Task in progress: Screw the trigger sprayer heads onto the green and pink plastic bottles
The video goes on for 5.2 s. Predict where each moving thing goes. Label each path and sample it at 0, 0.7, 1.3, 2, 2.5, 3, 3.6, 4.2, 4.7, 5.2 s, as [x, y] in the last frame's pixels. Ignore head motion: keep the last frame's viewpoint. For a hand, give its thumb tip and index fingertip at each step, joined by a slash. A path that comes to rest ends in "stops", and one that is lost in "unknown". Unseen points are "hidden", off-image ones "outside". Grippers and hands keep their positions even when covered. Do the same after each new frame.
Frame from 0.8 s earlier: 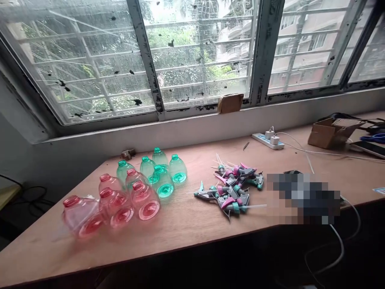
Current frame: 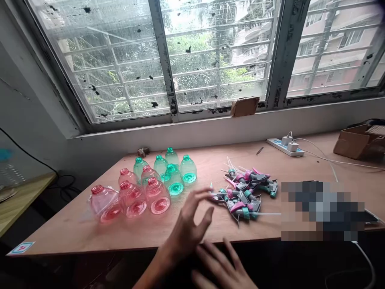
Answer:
green plastic bottle: [174, 180] [174, 180] [183, 178] [186, 198] [189, 199] [184, 197] [221, 220] [220, 222] [220, 221] [209, 208]
teal and grey trigger sprayer head: [242, 214] [242, 214] [236, 215] hidden hidden [269, 223] [283, 224] [284, 153] [269, 157] [242, 186]
left hand: [209, 209]/[212, 200] [189, 196]/[175, 177] [189, 181]/[178, 165] [193, 206]/[177, 185] [196, 209]/[179, 187] [189, 204]/[174, 187] [222, 243]/[216, 204] [222, 247]/[217, 202] [221, 246]/[216, 202] [211, 220]/[198, 192]
right hand: [210, 280]/[189, 275] [239, 218]/[237, 200] [244, 222]/[236, 209] unknown

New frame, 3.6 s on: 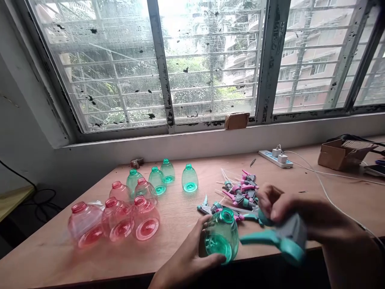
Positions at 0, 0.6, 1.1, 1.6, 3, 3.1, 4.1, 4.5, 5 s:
green plastic bottle: [221, 236] [221, 238] [221, 237] [209, 222] [214, 229] stops
teal and grey trigger sprayer head: [285, 236] [279, 165] [267, 169] [242, 198] [253, 217] stops
left hand: [224, 262]/[215, 217] [224, 267]/[217, 216] [223, 266]/[215, 216] [211, 236]/[196, 205] [217, 254]/[201, 209] [220, 259]/[203, 210] [207, 237]/[203, 212] [215, 263]/[203, 211] [211, 248]/[203, 210]
right hand: [291, 237]/[275, 225] [292, 171]/[280, 159] [277, 176]/[270, 166] [239, 204]/[236, 200] [241, 221]/[238, 218] [240, 223]/[237, 219] stops

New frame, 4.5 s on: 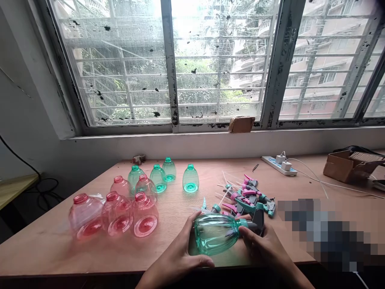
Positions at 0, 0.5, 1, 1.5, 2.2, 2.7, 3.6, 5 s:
left hand: [213, 265]/[203, 212] [210, 250]/[203, 211] [199, 227]/[201, 211] [212, 257]/[197, 206] [198, 227]/[200, 211] [200, 231]/[199, 209] [207, 248]/[201, 210] [211, 258]/[204, 212]

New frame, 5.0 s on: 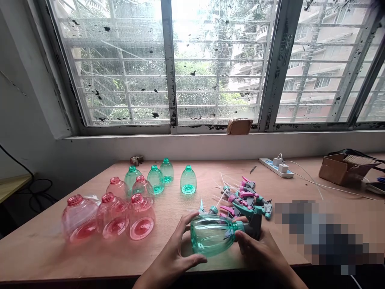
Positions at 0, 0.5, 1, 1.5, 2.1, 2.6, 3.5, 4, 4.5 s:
green plastic bottle: [212, 235] [212, 235] [211, 236] [211, 235] [211, 236] [211, 236] [210, 238] [212, 235] [221, 248]
teal and grey trigger sprayer head: [252, 223] [252, 224] [252, 224] [252, 224] [252, 225] [252, 223] [248, 223] [246, 217] [252, 226]
left hand: [207, 262]/[201, 215] [194, 231]/[197, 214] [194, 231]/[195, 212] [203, 250]/[194, 211] [204, 260]/[195, 210] [205, 257]/[201, 219] [208, 260]/[199, 218] [212, 262]/[200, 218] [217, 281]/[210, 225]
right hand: [235, 230]/[234, 224] [236, 230]/[233, 223] [236, 232]/[233, 225] [236, 234]/[234, 226] [235, 236]/[232, 228] [239, 230]/[237, 236] [239, 223]/[248, 238] [238, 214]/[248, 231] [237, 263]/[228, 230]

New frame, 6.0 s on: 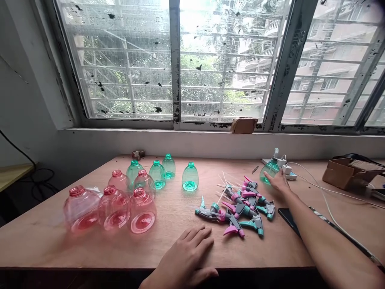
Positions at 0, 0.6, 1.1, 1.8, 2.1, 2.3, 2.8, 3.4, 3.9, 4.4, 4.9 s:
green plastic bottle: [190, 177] [190, 177] [199, 180] [208, 224] [210, 226] [211, 228] [210, 225] [202, 215] [207, 222] [213, 230] [221, 231]
teal and grey trigger sprayer head: [254, 224] [254, 224] [254, 222] [255, 220] [254, 216] [254, 216] [262, 203] [272, 208] [268, 211] [265, 222] [268, 230]
left hand: [222, 279]/[220, 244] [221, 281]/[220, 245] [214, 258]/[208, 236] [208, 254]/[197, 210] [208, 256]/[199, 210] [209, 259]/[200, 210] [209, 254]/[199, 209] [199, 232]/[192, 204] [202, 241]/[196, 206] [204, 254]/[203, 211] [216, 256]/[209, 210]
right hand: [264, 169]/[278, 164] [210, 162]/[210, 163] [216, 175]/[210, 172] [251, 218]/[257, 209] [254, 217]/[256, 211] [247, 217]/[254, 210] [260, 206]/[256, 205] [281, 206]/[280, 204] [278, 207]/[267, 202] [257, 222]/[253, 216] [249, 220]/[241, 211]

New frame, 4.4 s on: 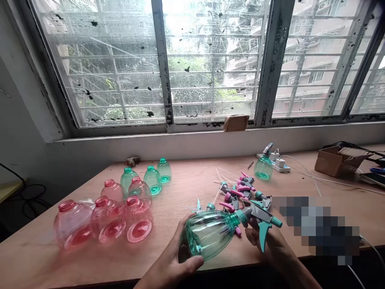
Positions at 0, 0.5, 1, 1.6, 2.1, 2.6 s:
teal and grey trigger sprayer head: [260, 218] [263, 227] [261, 227] stops
left hand: [200, 259]/[198, 215] [212, 260]/[204, 213] [213, 266]/[201, 214] [209, 256]/[200, 214] [208, 257]/[203, 216] [206, 253]/[202, 215]
right hand: [252, 220]/[248, 214] [244, 218]/[237, 210] [239, 219]/[235, 216] [235, 221]/[234, 223] [236, 223]/[234, 222] [236, 218]/[232, 218]

